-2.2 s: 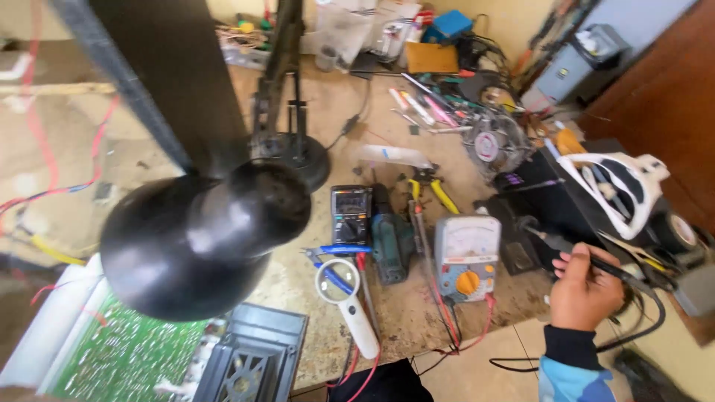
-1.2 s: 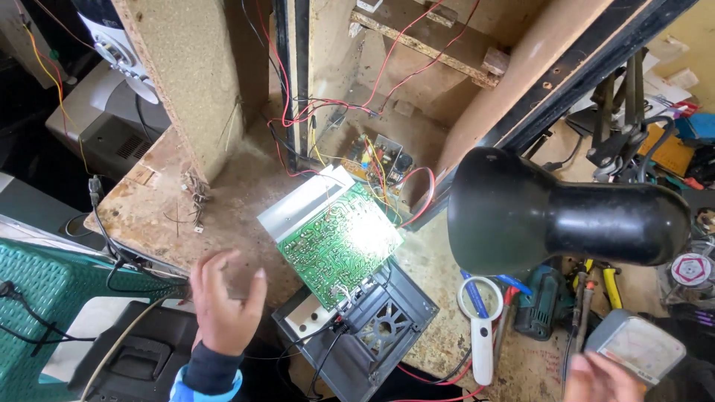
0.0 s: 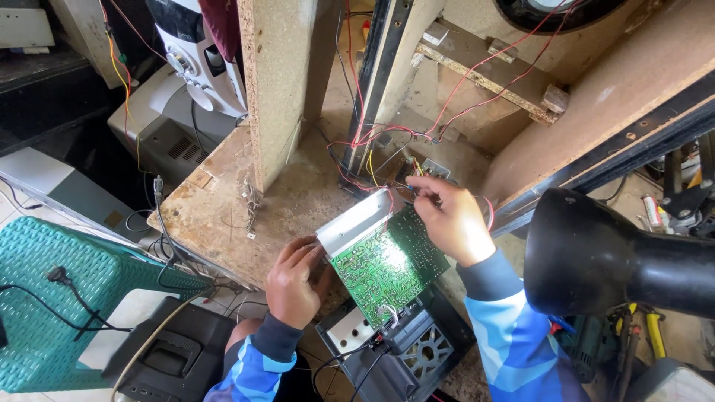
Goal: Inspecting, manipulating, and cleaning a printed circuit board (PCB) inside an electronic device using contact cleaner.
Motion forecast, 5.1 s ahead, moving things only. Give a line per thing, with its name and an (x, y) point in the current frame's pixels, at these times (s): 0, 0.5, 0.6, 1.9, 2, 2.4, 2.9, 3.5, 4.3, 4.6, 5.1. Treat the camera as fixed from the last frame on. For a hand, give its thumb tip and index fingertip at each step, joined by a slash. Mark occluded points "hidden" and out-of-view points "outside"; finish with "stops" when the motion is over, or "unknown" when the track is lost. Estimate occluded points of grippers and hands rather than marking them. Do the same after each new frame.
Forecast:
circuit board with aluminium heatsink: (383, 255) (380, 251) (383, 253) (381, 252) (381, 253) (379, 252) (379, 252) (380, 253) (355, 270) (350, 269) (379, 279)
dark grey plastic panel with fan grille: (402, 344) (402, 344) (402, 344) (402, 344) (402, 344) (402, 344) (402, 344) (402, 344) (402, 344) (402, 344) (466, 325)
left hand: (330, 260)/(326, 246) (328, 263)/(325, 249) (328, 263)/(326, 249) (327, 264)/(325, 251) (327, 264)/(325, 251) (325, 267)/(323, 254) (325, 265)/(322, 254) (328, 265)/(325, 249) (317, 317)/(306, 294) (301, 298)/(304, 285) (332, 286)/(326, 269)
right hand: (423, 199)/(407, 187) (417, 199)/(413, 185) (426, 210)/(420, 181) (430, 208)/(429, 212) (430, 204)/(424, 208) (426, 207)/(424, 184) (418, 205)/(427, 178) (450, 278)/(450, 253) (417, 261)/(407, 242) (407, 378)/(433, 297) (482, 354)/(492, 283)

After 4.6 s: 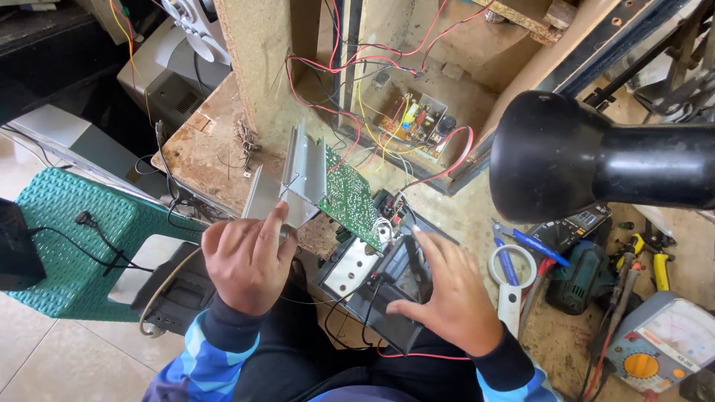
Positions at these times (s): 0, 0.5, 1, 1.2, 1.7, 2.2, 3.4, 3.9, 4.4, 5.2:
circuit board with aluminium heatsink: (326, 190) (348, 193) (343, 166) (338, 165) (328, 165) (328, 159) (330, 159) (340, 149) (322, 143) (335, 137)
dark grey plastic panel with fan grille: (385, 279) (457, 260) (456, 252) (448, 251) (419, 249) (412, 255) (468, 185) (466, 180) (470, 171) (470, 171)
left hand: (282, 220)/(283, 206) (306, 204)/(299, 186) (315, 167)/(283, 172) (301, 170)/(293, 155) (301, 182)/(256, 153) (298, 182)/(267, 159) (307, 186)/(270, 155) (312, 173)/(285, 145) (308, 174)/(273, 119) (309, 165)/(290, 130)
right hand: (390, 301)/(418, 227) (464, 280)/(477, 212) (466, 275)/(450, 224) (459, 272)/(450, 219) (447, 300)/(488, 254) (443, 307)/(459, 273) (531, 207)/(543, 194) (526, 213)/(530, 203) (467, 310)/(492, 300) (499, 313)/(513, 299)

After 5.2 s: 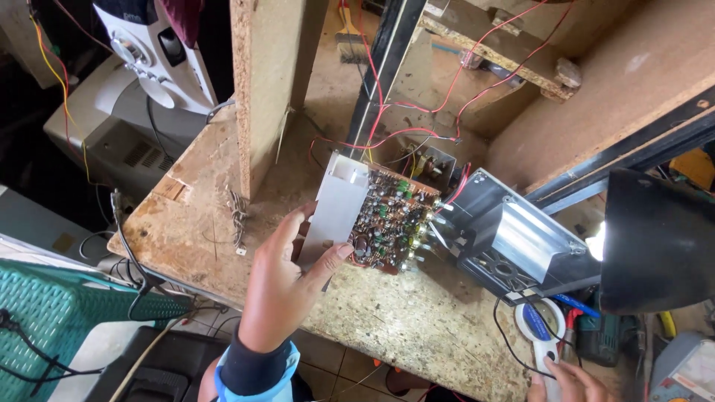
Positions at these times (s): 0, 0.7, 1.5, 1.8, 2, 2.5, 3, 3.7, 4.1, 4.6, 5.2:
circuit board with aluminium heatsink: (371, 214) (369, 216) (354, 223) (349, 222) (349, 222) (356, 221) stops
left hand: (347, 253)/(312, 207) (335, 237)/(316, 204) (329, 239)/(320, 213) stops
right hand: (534, 374)/(544, 355) (538, 375)/(575, 370) (336, 319)/(355, 277) (333, 309)/(345, 275) (333, 309)/(351, 268) (329, 308)/(344, 277) (398, 333)/(405, 317) (395, 323)/(402, 309) stops

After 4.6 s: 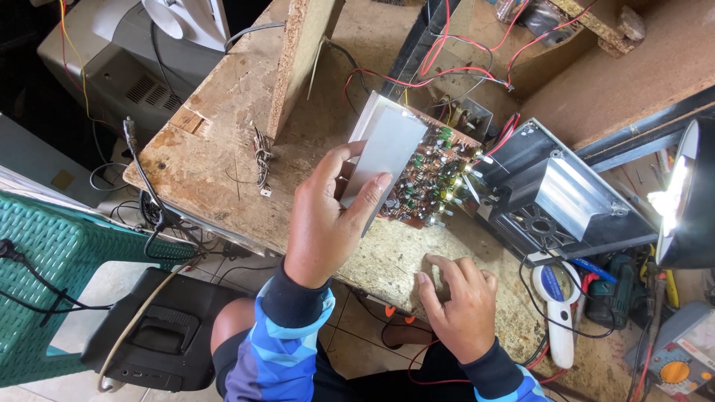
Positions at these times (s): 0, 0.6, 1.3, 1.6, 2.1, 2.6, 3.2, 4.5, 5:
right hand: (422, 276)/(428, 263) (422, 275)/(427, 263) (374, 253)/(388, 218) (375, 252)/(388, 221) (376, 252)/(392, 220) (376, 253)/(382, 229) (376, 252)/(387, 229) (375, 252)/(386, 219) (371, 252)/(383, 218)

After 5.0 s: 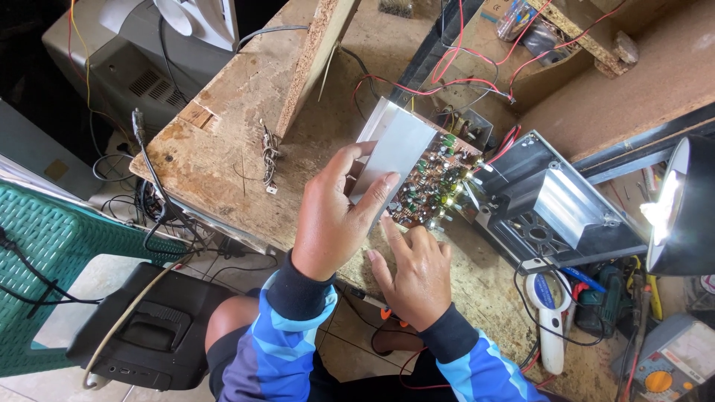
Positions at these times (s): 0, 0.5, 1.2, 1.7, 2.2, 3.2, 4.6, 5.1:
circuit board with aluminium heatsink: (417, 166) (416, 167) (416, 168) (415, 167) (413, 170) (415, 182) stops
left hand: (392, 179)/(380, 152) (391, 178)/(380, 154) (391, 178)/(377, 153) (391, 177)/(376, 152) (388, 176)/(373, 150) (313, 180)/(335, 164) (313, 252)/(312, 242) (338, 184)/(344, 177)
right hand: (373, 253)/(385, 220) (372, 251)/(381, 224) (378, 251)/(380, 231) (378, 251)/(381, 230) (377, 251)/(380, 230) (454, 314)/(466, 271) (428, 297)/(434, 295) (409, 303)/(435, 254)

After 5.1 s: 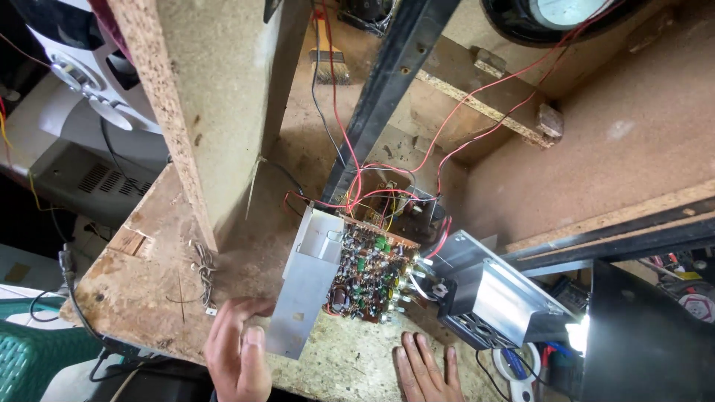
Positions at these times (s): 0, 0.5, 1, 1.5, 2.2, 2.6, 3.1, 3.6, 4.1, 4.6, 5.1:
left hand: (261, 332)/(273, 310) (415, 219)/(402, 226) (403, 198)/(396, 171) (403, 211)/(396, 163) (387, 203)/(372, 199) (370, 235)/(360, 226) (417, 268)/(427, 259) outside/(236, 398) outside/(235, 378) outside/(226, 378) (256, 400)/(231, 376)
right hand: (373, 401)/(394, 346) (389, 386)/(398, 351) outside/(400, 353) outside/(399, 353) outside/(401, 350) outside/(403, 350) outside/(397, 358) outside/(391, 361) outside/(383, 360) outside/(381, 365) outside/(382, 368)

